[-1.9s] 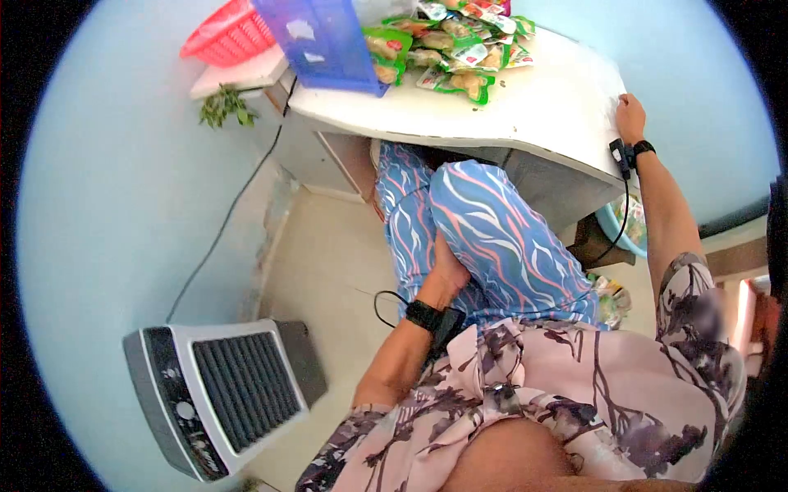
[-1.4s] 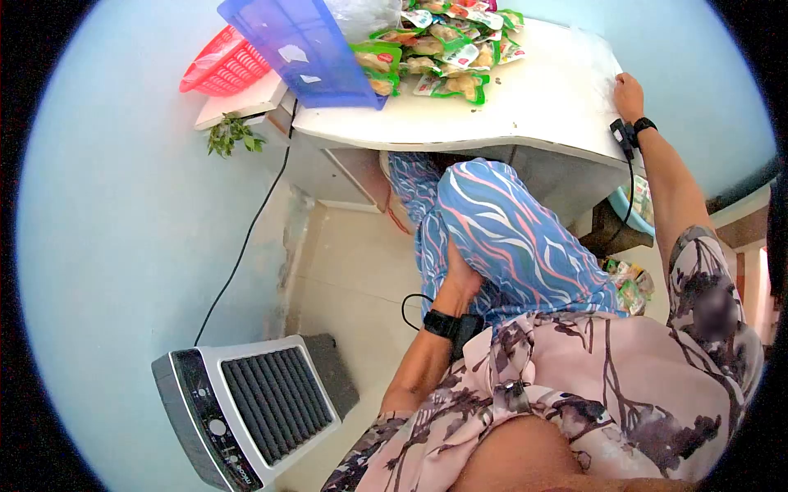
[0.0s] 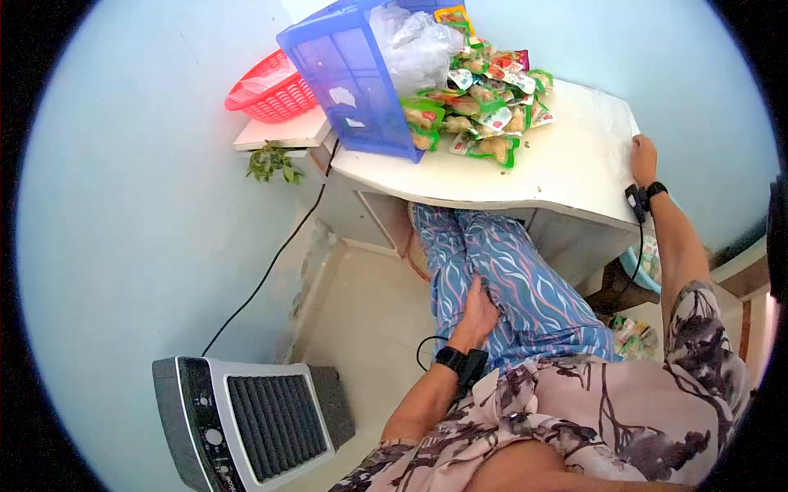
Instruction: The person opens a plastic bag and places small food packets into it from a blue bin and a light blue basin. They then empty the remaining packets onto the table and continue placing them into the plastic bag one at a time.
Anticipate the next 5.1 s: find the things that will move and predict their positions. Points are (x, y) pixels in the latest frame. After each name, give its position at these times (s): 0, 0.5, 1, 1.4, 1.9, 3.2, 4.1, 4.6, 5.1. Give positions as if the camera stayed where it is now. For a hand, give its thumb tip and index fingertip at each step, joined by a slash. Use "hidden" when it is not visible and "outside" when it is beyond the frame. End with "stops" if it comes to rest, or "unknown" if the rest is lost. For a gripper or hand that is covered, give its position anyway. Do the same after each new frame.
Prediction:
clear zip bag: (606, 133) (606, 133) (614, 142) (613, 145) (612, 142) (522, 198) (520, 184) (517, 189) (529, 178)
left hand: (477, 273)/(497, 272) (488, 259)/(493, 266) (495, 261)/(490, 266) (506, 256)/(499, 257) (538, 244)/(539, 239) (489, 173)/(486, 172) (470, 155)/(469, 158) (463, 164)/(460, 162) (479, 156)/(474, 156)
right hand: (635, 141)/(634, 139) (636, 145)/(635, 143) (634, 146)/(632, 143) (632, 146)/(630, 142) (634, 155)/(630, 143) (632, 206)/(645, 182) (654, 53)/(655, 51) (566, 132)/(569, 164) (569, 164)/(564, 163)

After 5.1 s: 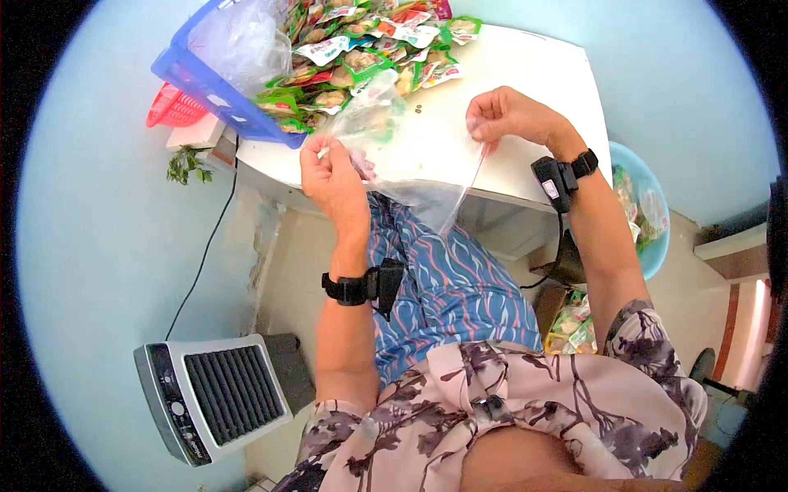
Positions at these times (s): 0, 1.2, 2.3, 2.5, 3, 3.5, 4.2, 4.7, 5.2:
clear zip bag: (409, 157) (410, 163) (403, 169) (406, 164) (405, 160) (400, 158) (381, 164) (317, 173) (314, 159)
left hand: (338, 141)/(334, 140) (329, 138)/(328, 150) (331, 177)/(324, 184) (327, 175)/(317, 178) (493, 164)/(468, 157) (460, 157)/(454, 158) (448, 168)/(442, 166) (343, 184)/(342, 180) (292, 158)/(289, 159)
right hand: (473, 131)/(471, 128) (469, 103)/(478, 112) (467, 108)/(476, 116) (468, 106)/(477, 117) (468, 102)/(479, 114) (466, 109)/(473, 114) (467, 123)/(462, 130) (476, 102)/(464, 96) (347, 119)/(319, 97)

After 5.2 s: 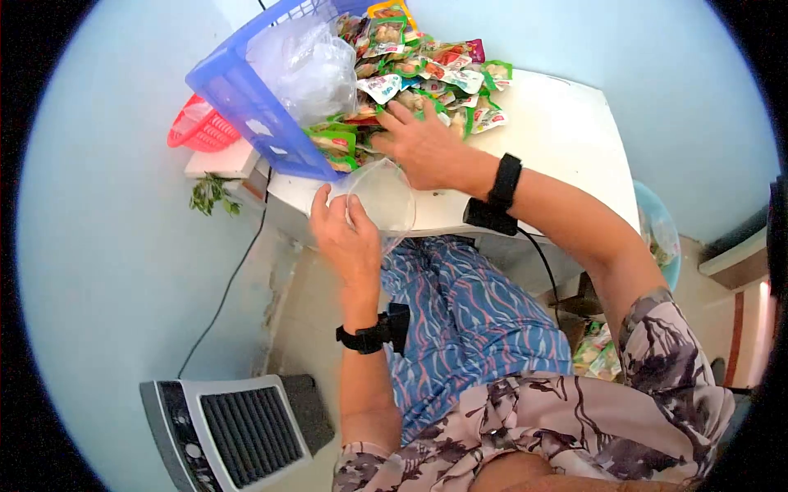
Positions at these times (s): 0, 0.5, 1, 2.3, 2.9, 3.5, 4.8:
clear zip bag: (376, 203) (386, 158) (365, 137) (338, 143) (342, 144) (340, 141) (346, 128)
blue plastic crate: (261, 105) (261, 105) (261, 105) (261, 105) (276, 48) (263, 57) (277, 45)
left hand: (352, 201)/(348, 202) (356, 130)/(356, 126) (334, 115)/(332, 114) (310, 118)/(314, 116) (315, 124)/(304, 110) (317, 131)/(299, 114) (316, 112)/(314, 113)
right hand: (405, 163)/(378, 138) (438, 151)/(424, 140) (503, 132)/(497, 127) (356, 123)/(334, 99) (373, 106)/(352, 93) (451, 98)/(428, 86) (331, 144)/(337, 130)

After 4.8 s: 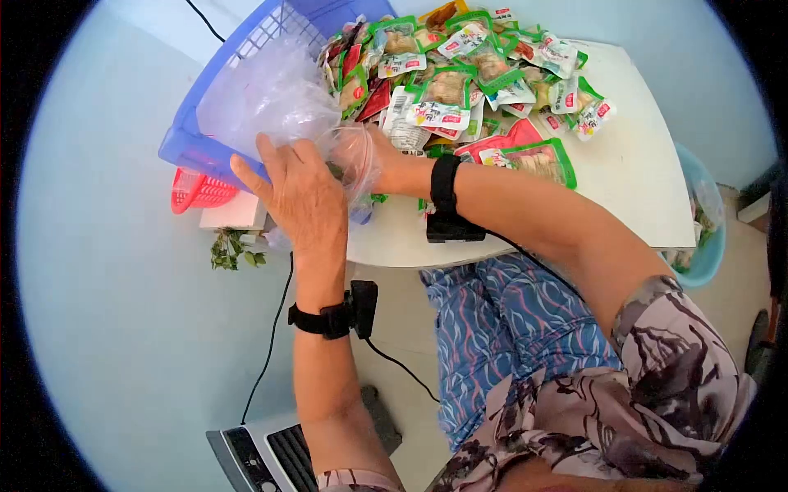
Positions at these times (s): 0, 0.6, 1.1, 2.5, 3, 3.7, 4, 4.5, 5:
clear zip bag: (351, 169) (356, 195) (317, 234) (384, 292) (375, 294) (414, 306) (423, 306) (434, 314) (420, 317)
blue plastic crate: (240, 92) (223, 130) (233, 156) (256, 204) stops
bundle of clear plastic bags: (268, 98) (268, 98) (290, 117) (286, 137) (296, 128) stops
left hand: (310, 160)/(308, 160) (316, 173)/(305, 173) (354, 193)/(345, 185) (348, 295)/(343, 293) (336, 302)/(334, 305) (374, 312)/(368, 311) (377, 312)/(371, 310) (391, 318)/(382, 316) (382, 324)/(376, 321)
right hand: (341, 175)/(344, 158) (402, 135)/(396, 132) (432, 142)/(399, 110) (379, 199)/(363, 179) (418, 218)/(394, 216) (521, 220)/(481, 196) (550, 177)/(524, 149) (541, 142)/(524, 113) (533, 142)/(524, 116)

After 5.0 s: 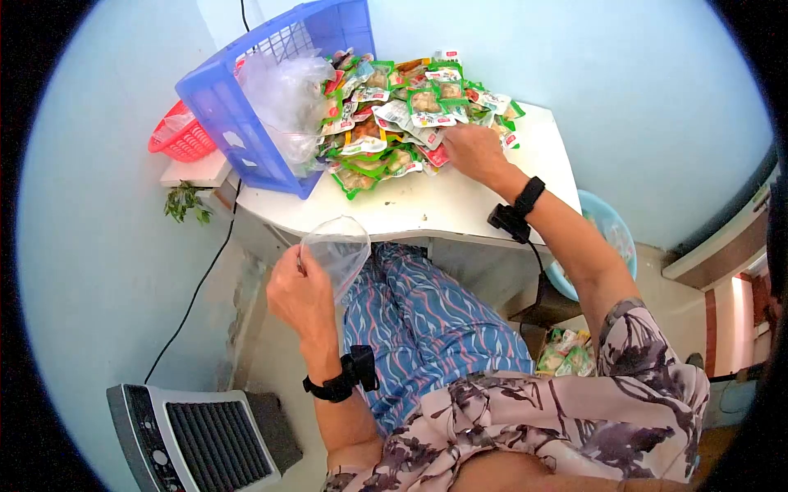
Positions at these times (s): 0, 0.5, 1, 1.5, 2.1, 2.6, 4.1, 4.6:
clear zip bag: (336, 252) (345, 256) (328, 234) (329, 197) (318, 242) (381, 189) (380, 210) (379, 209)
green-edged food packet: (492, 158) (492, 158) (492, 158) (492, 158) (492, 158) (492, 158) (494, 161) (481, 188)
yellow-edged food packet: (366, 133) (366, 133) (388, 128) (402, 138) stops
left hand: (304, 249)/(300, 250) (313, 245)/(307, 245) (301, 224)/(291, 224) (308, 176)/(301, 174) (378, 206)/(369, 195) (402, 222)/(396, 207) (403, 220)/(396, 214) (399, 220)/(394, 218)
right hand: (443, 153)/(441, 136) (351, 194)/(344, 175) (392, 179)/(369, 170) (421, 179)/(395, 177) (415, 244)/(400, 230) (442, 227)/(436, 212) (498, 180)/(500, 179) (491, 184)/(471, 162)

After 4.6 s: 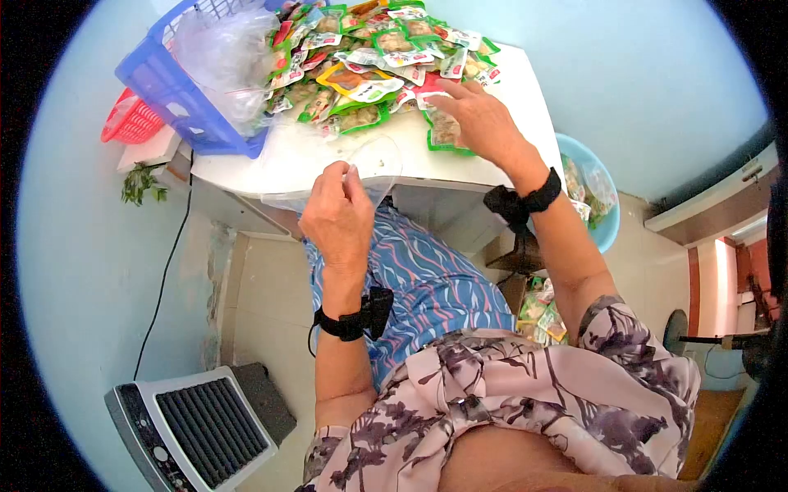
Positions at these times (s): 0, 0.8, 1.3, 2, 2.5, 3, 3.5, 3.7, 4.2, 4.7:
clear zip bag: (326, 160) (316, 162) (317, 163) (314, 164) (297, 166) (300, 151) (305, 153) (299, 156) stops
green-edged food packet: (447, 129) (443, 107) (455, 113) (410, 177) (326, 165) (285, 169) (278, 170) stops
left hand: (350, 171)/(344, 169) (345, 166)/(339, 165) (344, 170)/(340, 168) (351, 163)/(345, 155) (358, 162)/(350, 152) (329, 161)/(325, 146) (323, 164)/(316, 149) (326, 169)/(316, 154) (345, 180)/(317, 162) (339, 183)/(319, 169)
right hand: (458, 124)/(433, 101) (460, 110)/(457, 106) (459, 110)/(468, 99) (427, 170)/(420, 153) (361, 165)/(350, 159) (316, 163)/(313, 166) (326, 168)/(328, 172) (352, 148)/(351, 151) (368, 93)/(402, 87) (383, 79)/(399, 80)

